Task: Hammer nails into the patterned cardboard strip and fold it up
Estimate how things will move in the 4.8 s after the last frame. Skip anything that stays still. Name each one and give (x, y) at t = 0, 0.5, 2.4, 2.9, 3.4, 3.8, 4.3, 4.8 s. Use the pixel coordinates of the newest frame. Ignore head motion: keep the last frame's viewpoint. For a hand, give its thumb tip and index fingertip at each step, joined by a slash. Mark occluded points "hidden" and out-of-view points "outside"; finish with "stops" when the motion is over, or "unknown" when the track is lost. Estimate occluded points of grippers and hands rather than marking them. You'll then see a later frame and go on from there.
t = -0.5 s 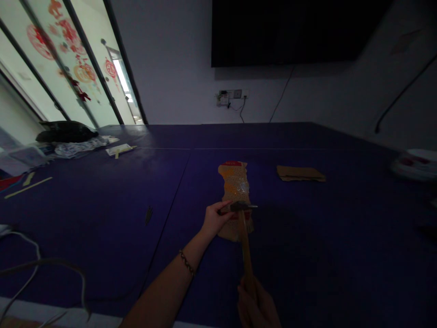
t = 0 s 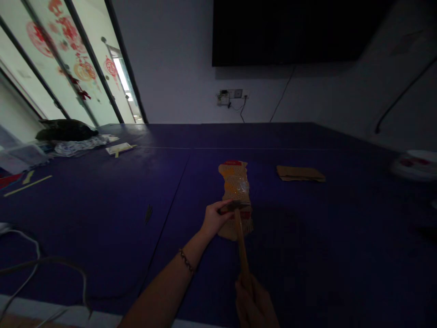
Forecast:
wooden-handled hammer: (242, 250) (248, 252) (245, 249) (257, 234) (280, 222) (272, 233) (271, 234) (270, 237)
left hand: (233, 214)/(233, 201) (234, 214)/(233, 201) (234, 214)/(233, 200) (231, 211)/(229, 197) (228, 209)/(226, 195) (227, 208)/(224, 195) (229, 210)/(227, 196) (232, 212)/(230, 198)
right hand: (239, 281)/(237, 283) (241, 282)/(240, 278) (238, 280)/(235, 280) (262, 260)/(256, 258) (272, 222)/(276, 232) (265, 229)/(271, 239) (263, 231)/(270, 241) (259, 230)/(269, 242)

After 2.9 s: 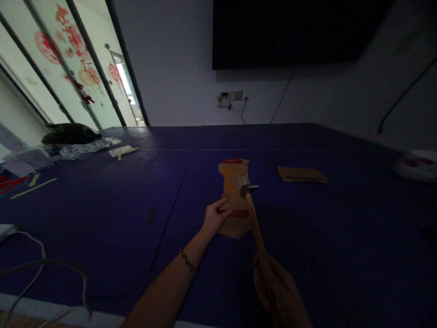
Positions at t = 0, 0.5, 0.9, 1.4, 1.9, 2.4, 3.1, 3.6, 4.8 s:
patterned cardboard strip: (236, 198) (232, 197) (230, 197) (234, 198) (236, 199) (238, 199) (236, 204) (237, 206) (236, 209)
wooden-handled hammer: (258, 235) (281, 223) (273, 234) (272, 236) (272, 239) (275, 244) stops
left hand: (232, 212)/(230, 199) (229, 210)/(227, 197) (228, 209)/(225, 196) (230, 211)/(228, 198) (233, 213)/(231, 200) (234, 215)/(232, 201) (208, 192)/(211, 192) unknown
right hand: (264, 261)/(257, 260) (273, 223)/(278, 234) (266, 231)/(273, 241) (264, 232)/(272, 243) (260, 232)/(271, 244) (253, 210)/(250, 208) (249, 211)/(247, 209) (248, 213)/(246, 211) (248, 215)/(246, 212)

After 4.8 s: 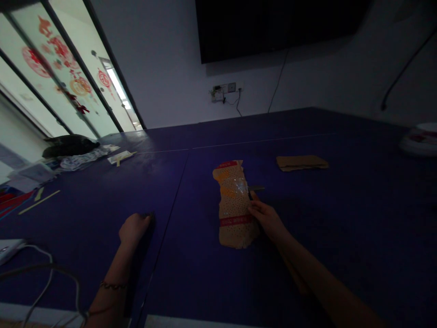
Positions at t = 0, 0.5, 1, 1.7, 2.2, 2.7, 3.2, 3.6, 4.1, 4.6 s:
small metal nail: hidden hidden (159, 205) (228, 205) (230, 209) stops
left hand: (153, 216)/(146, 226) (142, 213)/(143, 218) (162, 206)/(159, 205) (229, 209)/(231, 213) (230, 211)/(232, 215) (233, 215)/(236, 213) (231, 213)/(234, 211) (230, 211)/(234, 210) (229, 211)/(234, 213) (230, 213)/(234, 217)

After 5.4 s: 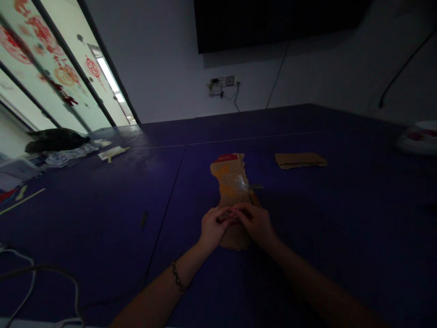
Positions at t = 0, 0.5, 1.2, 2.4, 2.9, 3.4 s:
right hand: (236, 211)/(231, 213) (233, 213)/(230, 218) (234, 215)/(230, 220) (234, 215)/(232, 220) (232, 216)/(231, 223) (230, 216)/(228, 217)

